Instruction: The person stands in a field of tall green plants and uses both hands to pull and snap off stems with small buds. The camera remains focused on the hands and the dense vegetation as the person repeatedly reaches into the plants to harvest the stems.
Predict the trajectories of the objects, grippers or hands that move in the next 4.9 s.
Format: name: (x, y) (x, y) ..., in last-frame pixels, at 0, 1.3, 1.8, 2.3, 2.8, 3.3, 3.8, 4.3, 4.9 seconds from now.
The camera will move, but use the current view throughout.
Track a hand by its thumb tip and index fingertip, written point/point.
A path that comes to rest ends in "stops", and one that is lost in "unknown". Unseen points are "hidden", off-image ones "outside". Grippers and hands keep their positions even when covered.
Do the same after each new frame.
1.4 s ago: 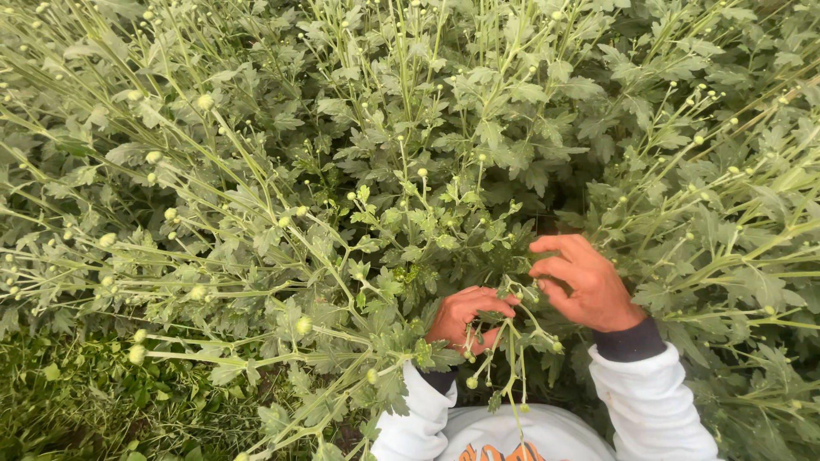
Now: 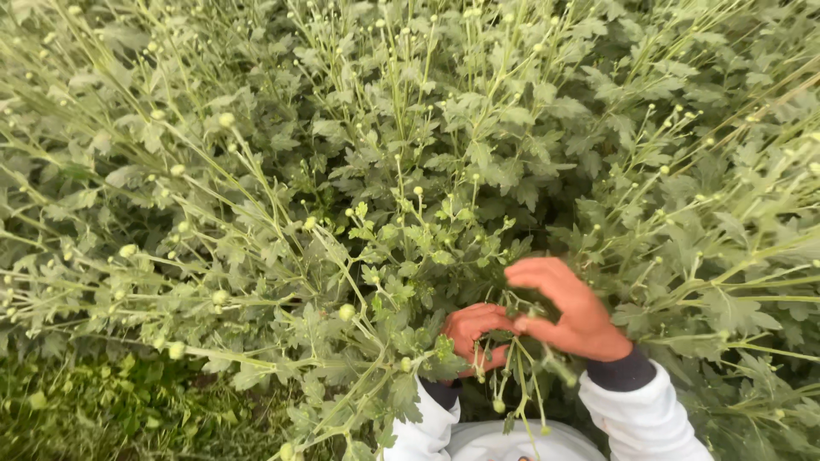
tall leafy stem with buds: hidden (628, 291) (540, 313) (612, 333) (612, 333) (612, 333) (612, 333) (720, 421) hidden
short leafy stem with buds: hidden hidden hidden (569, 262) (576, 256) (593, 266) (617, 283) (647, 270) hidden
left hand: (515, 345)/(518, 332) (597, 397)/(600, 394) (651, 412)/(659, 369) (550, 331)/(536, 309) (560, 282)/(551, 274) (572, 288)/(558, 277) (590, 298)/(590, 299) (669, 418)/(668, 425) (657, 443)/(666, 417)
right hand: (517, 314)/(512, 292) (635, 394)/(630, 373) (582, 366)/(573, 364) (565, 319)/(559, 299) (555, 316)/(563, 315) (571, 326)/(573, 325) (576, 333)/(576, 334) (600, 452)/(583, 429) (672, 441)/(685, 433)

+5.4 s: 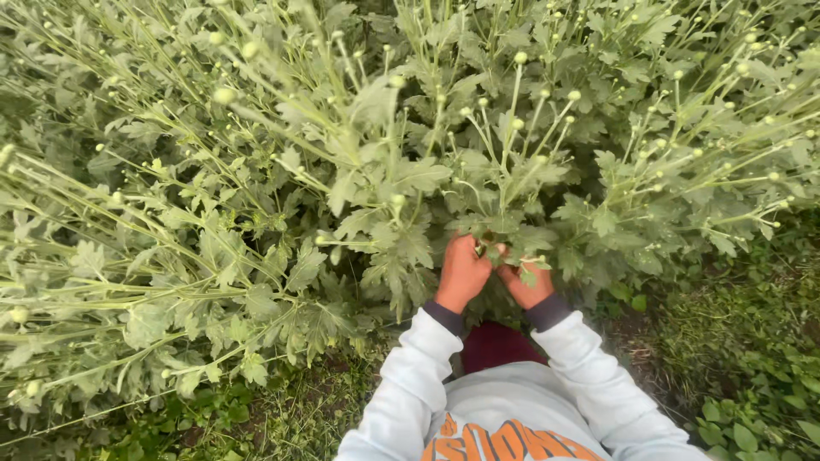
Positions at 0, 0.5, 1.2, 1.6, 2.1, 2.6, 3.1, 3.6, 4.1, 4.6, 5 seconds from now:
leafy stem with round buds: (506, 199) (506, 219) (497, 233) (490, 250) (391, 270) (438, 242) (479, 206) stops
branching stem with many small buds: hidden hidden hidden hidden (622, 200) (627, 196) (615, 161) (686, 139) (686, 139) (686, 139) (673, 160)
left hand: (503, 247)/(497, 247) (497, 258)/(493, 269) (495, 280)/(494, 246) (499, 293)/(493, 267) (394, 277)/(403, 272) (443, 295)/(448, 274) (585, 360)/(576, 363) (553, 251)/(537, 250) (554, 251)/(540, 250) (526, 234)/(515, 246) (583, 211)/(548, 179)
right hand: (493, 263)/(497, 248) (546, 296)/(549, 288) (512, 367)/(506, 369) (486, 322)/(485, 324) (523, 315)/(527, 299) (580, 246)/(586, 253) (563, 225)/(572, 228) (555, 233)/(544, 238) (543, 243)/(548, 248) (610, 284)/(610, 279) (637, 241)/(634, 224)

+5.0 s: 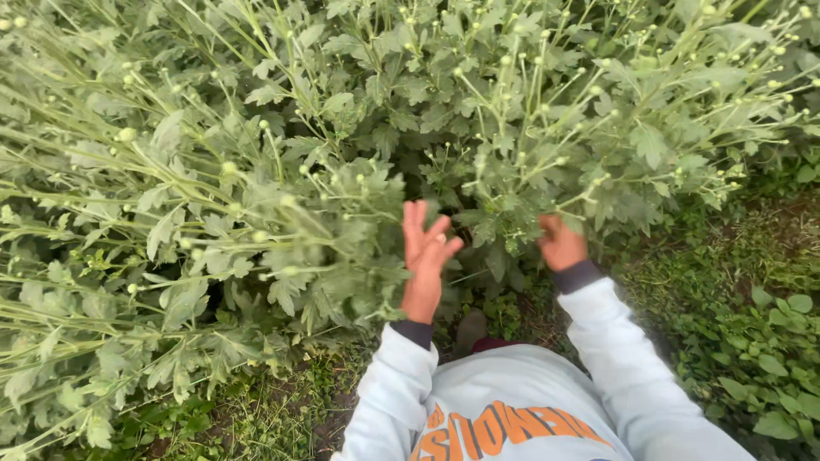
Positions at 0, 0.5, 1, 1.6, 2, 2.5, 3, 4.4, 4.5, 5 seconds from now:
branching stem with many small buds: (515, 186) (484, 181) (459, 178) (471, 204) (475, 196) (468, 143) (483, 132) (464, 195) (464, 202) (456, 198)
left hand: (443, 238)/(415, 203) (461, 209)/(464, 195) (477, 218)/(455, 209) (477, 238)/(475, 220) (485, 232)/(476, 227) (476, 208)/(452, 196) (500, 200)/(476, 198) (466, 227)/(454, 213) (467, 229)/(456, 215) (465, 239)/(458, 228)
right hand: (541, 240)/(538, 223) (481, 254)/(487, 232) (493, 244)/(494, 236) (498, 231)/(494, 230) (492, 218)/(488, 218) (566, 286)/(571, 285) (499, 250)/(509, 231) (511, 230)/(511, 225) (516, 228)/(515, 224) (530, 238)/(526, 242)

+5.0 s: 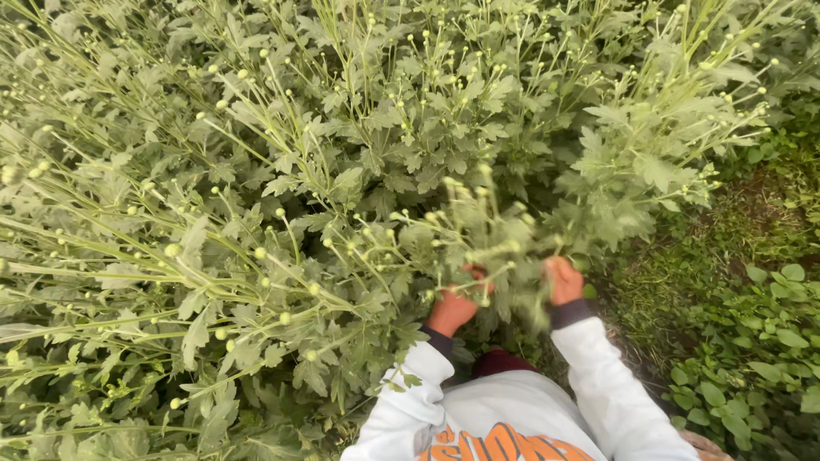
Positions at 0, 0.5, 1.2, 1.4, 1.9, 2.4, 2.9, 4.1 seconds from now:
branching stem with many small buds: (487, 250) (509, 236) (532, 252) (538, 262) (530, 263) (536, 258) (539, 241) (535, 256)
left hand: (484, 281)/(474, 272) (506, 285)/(502, 279) (507, 301)/(508, 305) (506, 303)/(507, 309) (502, 307)/(505, 310) (518, 297)/(509, 296) (516, 287)/(508, 282) (512, 279)/(522, 268)
right hand: (542, 267)/(539, 271) (593, 332)/(604, 329) (635, 330)/(630, 329) (604, 338)/(596, 333) (589, 373)/(615, 365) (581, 336)/(599, 341) (572, 321)/(601, 283) (562, 264)/(578, 268)

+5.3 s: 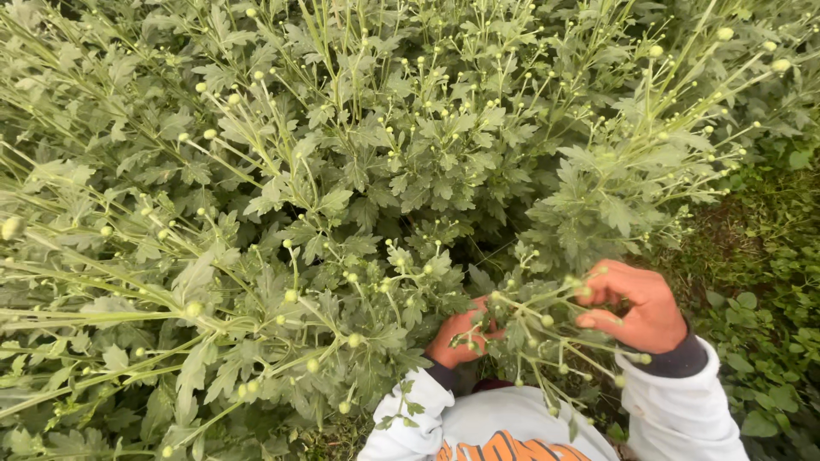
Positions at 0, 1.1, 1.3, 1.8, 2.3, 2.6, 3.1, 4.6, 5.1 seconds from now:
branching stem with many small buds: (532, 327) (532, 353) (530, 355) (526, 373) (537, 379) (534, 372) (543, 369) (555, 275) (558, 275)
left hand: (487, 339)/(496, 315) (496, 348)/(508, 316) (493, 356)/(511, 323) (481, 358)/(504, 336) (502, 368)/(511, 339) (500, 367)/(509, 336) (513, 365)/(513, 335) (518, 341)/(533, 329) (515, 322)/(529, 304)
right hand: (573, 319)/(582, 303) (572, 338)/(576, 346) (573, 338)/(574, 345) (611, 282)/(604, 283) (549, 317)/(540, 295) (546, 309)/(551, 304) (548, 319)/(544, 305) (554, 332)/(539, 317) (576, 355)/(580, 370)

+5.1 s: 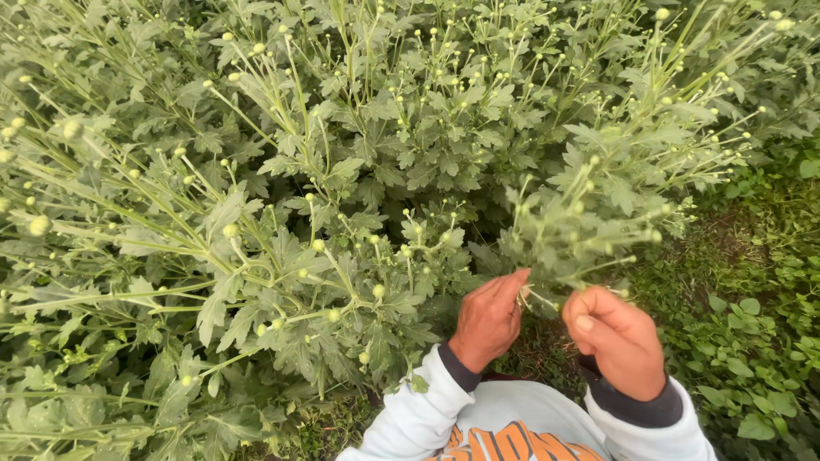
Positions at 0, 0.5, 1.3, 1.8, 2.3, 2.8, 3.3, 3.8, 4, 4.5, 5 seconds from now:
branching stem with many small buds: (557, 243) (555, 250) (557, 233) (576, 231) (571, 235) (562, 236) (525, 223) (546, 244) (562, 254) (536, 243) (543, 257)
left hand: (513, 292)/(528, 274) (515, 284)/(527, 274) (513, 272)/(529, 265) (564, 279)/(564, 259) (563, 279)/(566, 272) (559, 280)/(562, 273) (532, 260)/(534, 253) (543, 284)/(544, 284) (541, 293)/(552, 302) (535, 283)/(531, 279) (534, 291)/(545, 284)
right hand: (572, 316)/(575, 332) (571, 320)/(571, 336) (548, 298)/(547, 300) (586, 277)/(591, 268) (579, 282)/(584, 276) (586, 273)/(585, 268) (555, 319)/(549, 310) (548, 308)/(545, 293) (564, 331)/(557, 326) (649, 325)/(640, 315) (590, 274)/(574, 261)

